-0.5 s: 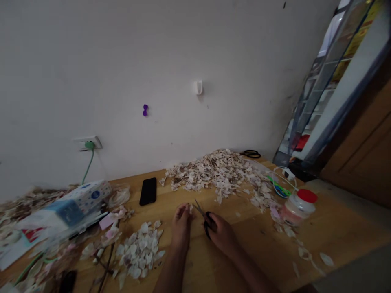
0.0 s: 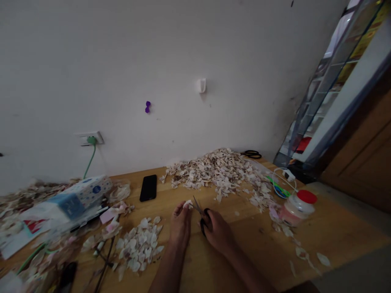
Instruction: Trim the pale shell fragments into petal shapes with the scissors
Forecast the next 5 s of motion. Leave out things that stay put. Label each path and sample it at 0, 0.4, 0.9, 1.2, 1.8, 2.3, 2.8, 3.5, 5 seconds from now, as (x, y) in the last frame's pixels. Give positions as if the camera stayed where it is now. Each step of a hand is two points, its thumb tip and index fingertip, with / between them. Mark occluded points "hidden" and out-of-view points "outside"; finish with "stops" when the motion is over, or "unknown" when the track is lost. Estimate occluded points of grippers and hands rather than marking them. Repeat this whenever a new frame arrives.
black-handled scissors: (202, 215) (202, 216) (201, 218) (202, 219) (203, 217) (218, 211) (220, 211) (217, 211) (216, 213)
pale shell fragment: (188, 204) (192, 204) (190, 205) (190, 206) (191, 205) (205, 213) stops
left hand: (188, 205)/(184, 203) (191, 206)/(188, 207) (190, 206)/(187, 205) (191, 206)/(189, 206) (191, 206)/(188, 204) (205, 210)/(202, 210) (204, 212)/(204, 210) (208, 213)/(207, 212) (206, 211)/(208, 213)
right hand: (202, 221)/(204, 212) (201, 222)/(202, 220) (201, 224)/(202, 222) (202, 224)/(202, 221) (203, 223)/(202, 220) (210, 215)/(211, 212) (212, 215)/(211, 213) (210, 217)/(210, 215) (210, 217)/(211, 217)

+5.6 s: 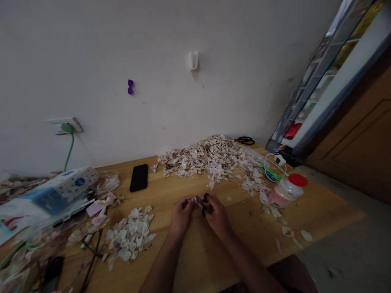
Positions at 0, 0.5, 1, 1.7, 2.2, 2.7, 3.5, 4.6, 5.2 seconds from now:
black-handled scissors: (203, 203) (202, 203) (203, 201) (206, 200) (199, 204) (194, 208) stops
pale shell fragment: (195, 200) (196, 200) (196, 201) (196, 202) (186, 195) stops
left hand: (196, 199)/(198, 199) (194, 199)/(198, 199) (194, 201)/(192, 193) (197, 202)/(193, 193) (185, 196)/(182, 192) (183, 195)/(180, 195) (183, 196)/(182, 196) (184, 196)/(185, 195) (185, 196)/(186, 197)
right hand: (204, 207)/(200, 199) (204, 209)/(199, 199) (200, 206)/(198, 198) (201, 202)/(201, 198) (196, 208)/(197, 207) (193, 214)/(195, 212) stops

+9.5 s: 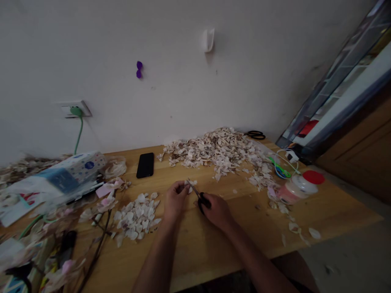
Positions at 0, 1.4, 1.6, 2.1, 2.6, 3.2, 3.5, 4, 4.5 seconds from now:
left hand: (192, 185)/(189, 184) (191, 189)/(189, 191) (189, 187)/(189, 189) (190, 187)/(191, 190) (191, 188)/(190, 190) (190, 186)/(190, 188) (192, 186)/(191, 188) (192, 187)/(193, 187) (192, 187)/(192, 192)

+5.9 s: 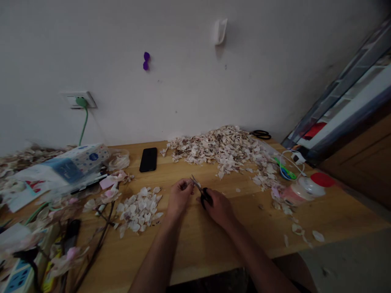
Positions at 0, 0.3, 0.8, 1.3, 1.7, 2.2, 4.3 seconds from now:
black-handled scissors: (202, 191) (202, 191) (203, 192) (201, 192) (201, 192) (216, 188) (204, 181)
right hand: (201, 198)/(203, 195) (202, 198)/(203, 194) (201, 198)/(203, 195) (201, 199)/(203, 197) (202, 198)/(202, 196) (214, 192)/(210, 189) (207, 188)/(204, 180)

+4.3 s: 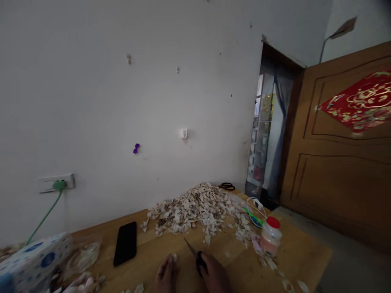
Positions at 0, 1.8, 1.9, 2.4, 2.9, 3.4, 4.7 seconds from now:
black-handled scissors: (197, 257) (193, 262) (194, 262) (204, 259) (206, 256) (205, 258) (199, 279)
pale shell fragment: hidden (176, 260) (176, 262) (194, 264) (197, 265) (196, 268) hidden
right hand: (202, 266)/(197, 256) (194, 272)/(196, 271) (195, 270)/(195, 268) (198, 264)/(198, 260) (201, 261)/(200, 258) (199, 264)/(199, 259) (197, 283)/(195, 278)

